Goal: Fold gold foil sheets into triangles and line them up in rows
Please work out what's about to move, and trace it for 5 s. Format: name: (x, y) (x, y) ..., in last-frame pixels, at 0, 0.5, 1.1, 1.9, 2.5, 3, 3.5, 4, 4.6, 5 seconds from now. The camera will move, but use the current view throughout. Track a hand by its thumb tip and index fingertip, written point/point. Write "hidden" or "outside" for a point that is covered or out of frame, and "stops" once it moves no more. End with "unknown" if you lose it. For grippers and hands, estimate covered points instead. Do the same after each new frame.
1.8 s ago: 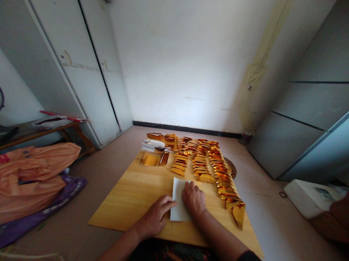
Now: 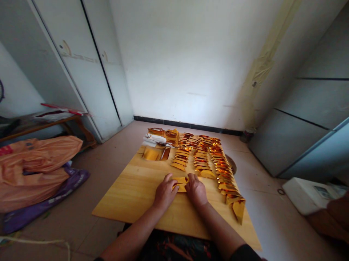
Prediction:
left hand: (176, 185)/(178, 184) (176, 187)/(177, 187) (179, 190)/(179, 186) (174, 192)/(178, 185) (177, 195)/(177, 184) (175, 182)/(176, 185) (176, 177)/(173, 181) stops
right hand: (190, 183)/(187, 179) (190, 183)/(188, 183) (188, 186)/(187, 188) (195, 192)/(191, 190) (192, 194)/(189, 192) (191, 187)/(189, 188) (191, 180)/(191, 182) (191, 179)/(191, 181) (192, 180)/(191, 181) (189, 182)/(188, 183)

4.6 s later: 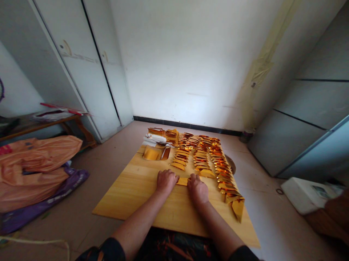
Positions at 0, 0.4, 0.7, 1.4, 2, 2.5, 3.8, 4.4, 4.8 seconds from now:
left hand: (178, 176)/(174, 178) (177, 177)/(176, 177) (179, 178)/(176, 177) (178, 182)/(174, 180) (174, 183)/(176, 177) (174, 184)/(176, 177) (178, 188)/(177, 187) (176, 188)/(177, 189) (175, 184)/(175, 187)
right hand: (192, 180)/(191, 180) (189, 181)/(187, 182) (187, 181)/(188, 182) (192, 185)/(188, 184) (194, 184)/(190, 181) (195, 184)/(190, 178) (193, 186)/(189, 186) (191, 189)/(188, 192) (192, 186)/(192, 191)

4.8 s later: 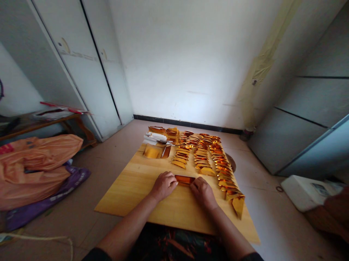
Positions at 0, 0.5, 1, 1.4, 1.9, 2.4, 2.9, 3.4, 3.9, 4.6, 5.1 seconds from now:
left hand: (176, 182)/(175, 185) (175, 180)/(174, 182) (175, 181)/(175, 180) (176, 180)/(177, 181) (180, 183)/(177, 180) (176, 182)/(176, 182) (172, 182)/(176, 182) (177, 181)/(177, 180) (177, 182)/(179, 174) (172, 183)/(177, 181) (175, 181)/(177, 178)
right hand: (192, 183)/(192, 189) (193, 183)/(194, 185) (193, 183)/(195, 185) (190, 182)/(188, 184) (186, 183)/(189, 184) (196, 186)/(191, 184) (197, 184)/(191, 183) (195, 185)/(192, 174) (195, 183)/(193, 182) (193, 180)/(190, 179) (190, 184)/(189, 182)

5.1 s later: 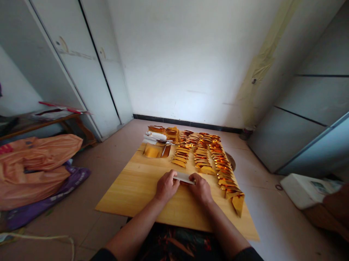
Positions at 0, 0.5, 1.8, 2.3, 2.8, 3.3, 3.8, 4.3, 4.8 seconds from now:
gold foil sheet with white back: (184, 178) (183, 179) (183, 180) (183, 180) (183, 180) (182, 183) (182, 188) stops
left hand: (175, 180)/(177, 177) (173, 182)/(177, 180) (174, 180)/(177, 175) (174, 180)/(176, 173) (172, 183)/(177, 175) (168, 186)/(176, 183) (171, 186)/(175, 189) (177, 187)/(174, 189) (179, 187)/(178, 191)
right hand: (190, 183)/(189, 181) (189, 183)/(189, 183) (192, 182)/(190, 182) (190, 182)/(189, 181) (187, 184)/(189, 183) (194, 190)/(189, 187) (192, 193)/(189, 195) (192, 193)/(190, 196) (190, 183)/(189, 175)

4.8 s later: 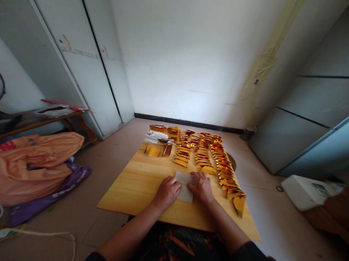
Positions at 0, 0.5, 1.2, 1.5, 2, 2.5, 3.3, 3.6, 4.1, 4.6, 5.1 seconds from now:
left hand: (180, 186)/(179, 190) (178, 187)/(178, 190) (178, 187)/(178, 191) (178, 188)/(182, 185) (178, 188)/(182, 185) (177, 186)/(180, 184) (180, 194)/(184, 190) (182, 194)/(184, 187) (181, 191)/(182, 189) stops
right hand: (191, 183)/(191, 175) (189, 190)/(187, 189) (192, 193)/(190, 195) (186, 192)/(186, 188) (189, 189)/(190, 189) (196, 189)/(193, 187) (189, 194)/(185, 186) stops

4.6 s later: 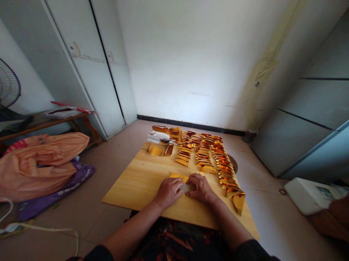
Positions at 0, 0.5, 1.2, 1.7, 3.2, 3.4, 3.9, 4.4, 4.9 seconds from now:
gold foil sheet with white back: (185, 184) (185, 184) (184, 181) (183, 181) (183, 182) (183, 182) (183, 181) (182, 180) (179, 178)
left hand: (181, 189)/(184, 186) (179, 188)/(183, 187) (179, 189)/(181, 190) (179, 190)/(184, 187) (180, 193)/(185, 189) (180, 194)/(185, 189) (180, 194)/(184, 191) (180, 188)/(180, 190) (176, 183)/(178, 185)
right hand: (187, 193)/(187, 184) (188, 191)/(186, 184) (188, 182)/(188, 185) (187, 182)/(188, 184) (188, 182)/(188, 183) (187, 183)/(188, 183) (188, 183)/(188, 183) (191, 183)/(186, 183) (182, 192)/(177, 191)

